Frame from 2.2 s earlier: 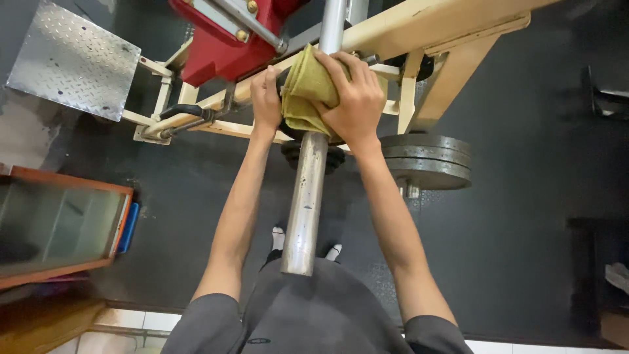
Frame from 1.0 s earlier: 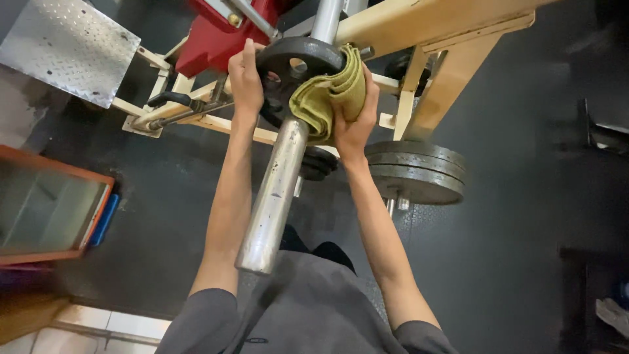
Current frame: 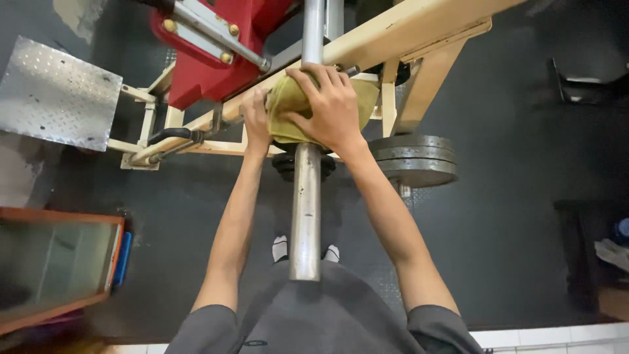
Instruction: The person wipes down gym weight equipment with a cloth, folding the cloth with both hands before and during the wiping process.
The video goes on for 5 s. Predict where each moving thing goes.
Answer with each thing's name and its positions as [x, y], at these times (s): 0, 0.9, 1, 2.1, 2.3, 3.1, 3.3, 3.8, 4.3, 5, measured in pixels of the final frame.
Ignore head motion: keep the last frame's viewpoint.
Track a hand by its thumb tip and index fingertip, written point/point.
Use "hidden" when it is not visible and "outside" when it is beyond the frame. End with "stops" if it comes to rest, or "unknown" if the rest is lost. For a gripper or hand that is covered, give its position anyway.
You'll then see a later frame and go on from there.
yellow-green cloth: [310, 106] [338, 120] [340, 121] [323, 102] [323, 104] [320, 101] [307, 100] [318, 103] stops
small black weight plate with holes: [309, 116] [315, 111] [314, 111] [310, 106] [309, 107] [305, 108] [304, 112] [302, 108] [298, 109] [296, 106]
left hand: [262, 94]/[268, 92] [317, 69]/[309, 73] [318, 68]/[308, 74] [298, 64]/[303, 69] [302, 64]/[304, 68] [296, 42]/[313, 49] [275, 69]/[278, 79] [268, 77]/[272, 86] [253, 84]/[288, 68] [244, 82]/[274, 76]
right hand: [285, 115]/[290, 69] [348, 110]/[363, 96] [350, 112]/[363, 97] [320, 101]/[326, 61] [327, 97]/[330, 63] [321, 98]/[338, 61] [295, 107]/[308, 50] [323, 98]/[330, 62] [319, 95]/[328, 65] [331, 97]/[335, 69]

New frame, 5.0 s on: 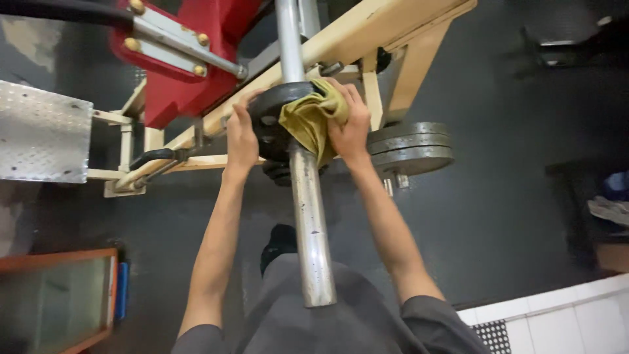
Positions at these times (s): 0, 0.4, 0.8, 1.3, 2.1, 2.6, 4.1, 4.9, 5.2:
yellow-green cloth: [313, 118] [336, 127] [310, 117] [308, 115] [313, 126] [317, 120] [336, 129] [314, 118] [319, 126]
small black weight plate with holes: [293, 122] [301, 123] [302, 126] [303, 123] [302, 127] [304, 126] [305, 114] [302, 119] [299, 121]
left hand: [236, 105]/[264, 92] [262, 92]/[279, 89] [259, 92]/[282, 88] [270, 81]/[284, 79] [289, 99]/[299, 28] [264, 76]/[289, 14] [253, 89]/[278, 62] [254, 88]/[288, 73] [284, 79]/[310, 64]
right hand: [328, 107]/[329, 78] [342, 117]/[342, 110] [313, 110]/[316, 77] [304, 106]/[317, 75] [299, 112]/[309, 82] [330, 113]/[322, 81] [339, 123]/[348, 100] [307, 100]/[307, 66] [318, 105]/[329, 85]

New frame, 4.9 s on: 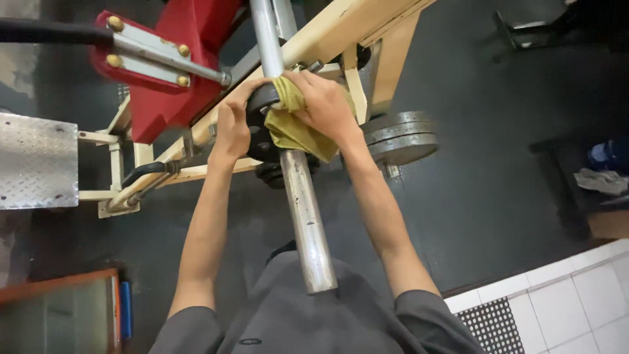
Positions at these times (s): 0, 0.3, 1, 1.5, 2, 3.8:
yellow-green cloth: [297, 122] [303, 129] [296, 120] [324, 142] [299, 272] [310, 174]
small black weight plate with holes: [285, 124] [278, 127] [267, 132] [267, 138] [261, 132] [286, 124]
left hand: [233, 98]/[267, 80] [262, 87]/[287, 69] [259, 88]/[291, 53] [278, 78]/[282, 57] [281, 79]/[278, 48] [287, 101]/[282, 108]
right hand: [289, 104]/[284, 71] [300, 109]/[308, 88] [272, 103]/[279, 75] [341, 122]/[334, 95] [305, 301]/[280, 273] [319, 206]/[293, 192]

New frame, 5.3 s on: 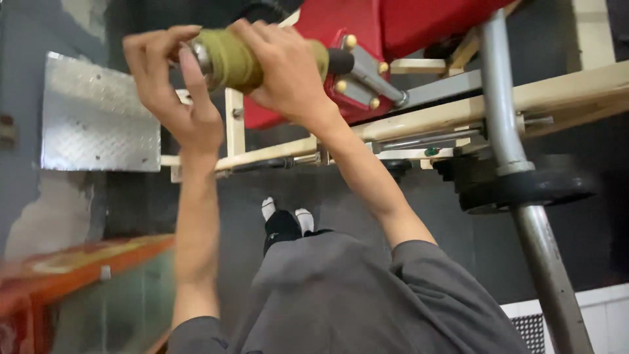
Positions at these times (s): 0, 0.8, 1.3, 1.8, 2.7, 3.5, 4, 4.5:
yellow-green cloth: [246, 59] [304, 57] [257, 44] [313, 68] [288, 62] [292, 60] [322, 87] [395, 148]
left hand: [186, 50]/[190, 30] [208, 49]/[235, 26] [164, 25]/[214, 36] outside/[243, 20] [216, 62]/outside [271, 61]/[266, 4] [174, 82]/[205, 67] [317, 76]/[327, 21]
right hand: [233, 76]/[236, 17] [284, 72]/[295, 38] [223, 66]/[224, 37] [297, 75]/[307, 38] [291, 44]/[273, 37] [274, 62]/[273, 50] [337, 75]/[348, 55] [338, 83]/[354, 63]

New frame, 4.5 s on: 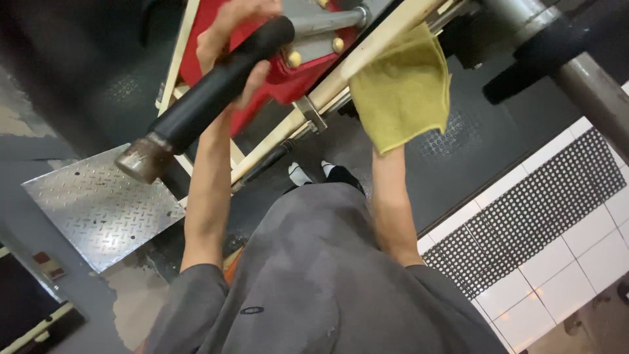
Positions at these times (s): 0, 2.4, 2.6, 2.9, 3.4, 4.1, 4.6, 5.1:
yellow-green cloth: [401, 88] hidden [319, 59] [323, 74] [337, 48] [320, 8] outside [366, 22]
small red pad with bolted metal backing: [305, 41] hidden [300, 68] [305, 72] [295, 49] [277, 12] outside outside
left hand: [277, 72]/[252, 6] [238, 35]/outside [227, 28]/[218, 6] [202, 18]/[197, 4] [182, 16]/[176, 8] [177, 44]/[105, 76] outside [348, 21]/outside

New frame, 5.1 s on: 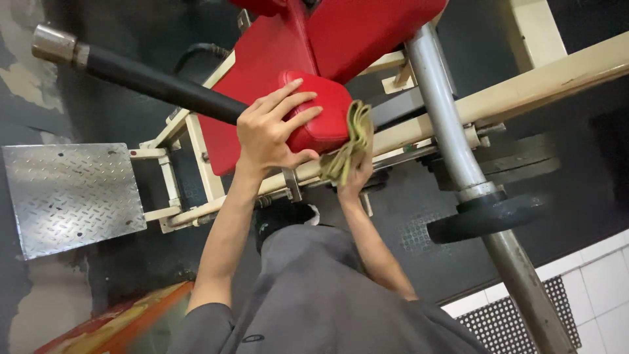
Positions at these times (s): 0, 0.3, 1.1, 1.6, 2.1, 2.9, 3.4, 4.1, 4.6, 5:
yellow-green cloth: [352, 144] [328, 131] [323, 116] [344, 127] [312, 115] [382, 150] [399, 161] [349, 189] [336, 198] [309, 261]
small red pad with bolted metal backing: [316, 112] [303, 113] [305, 112] [309, 110] [298, 107] [317, 117] stops
left hand: [331, 153]/[318, 107] [319, 157]/[312, 126] [303, 115]/[275, 48] [287, 103]/[277, 40] [273, 106]/[250, 46] [379, 185]/[380, 138] [377, 215]/[397, 165] [359, 244]/[350, 194] [317, 235]/[313, 210] [301, 267]/[300, 257]
right hand: [357, 149]/[366, 127] [338, 137]/[331, 106] [288, 98]/[295, 56] [354, 111]/[349, 99] [281, 99]/[277, 71] [395, 160]/[384, 132] [444, 171]/[443, 128] [359, 199]/[357, 188] [356, 198]/[333, 189] [326, 252]/[311, 236]

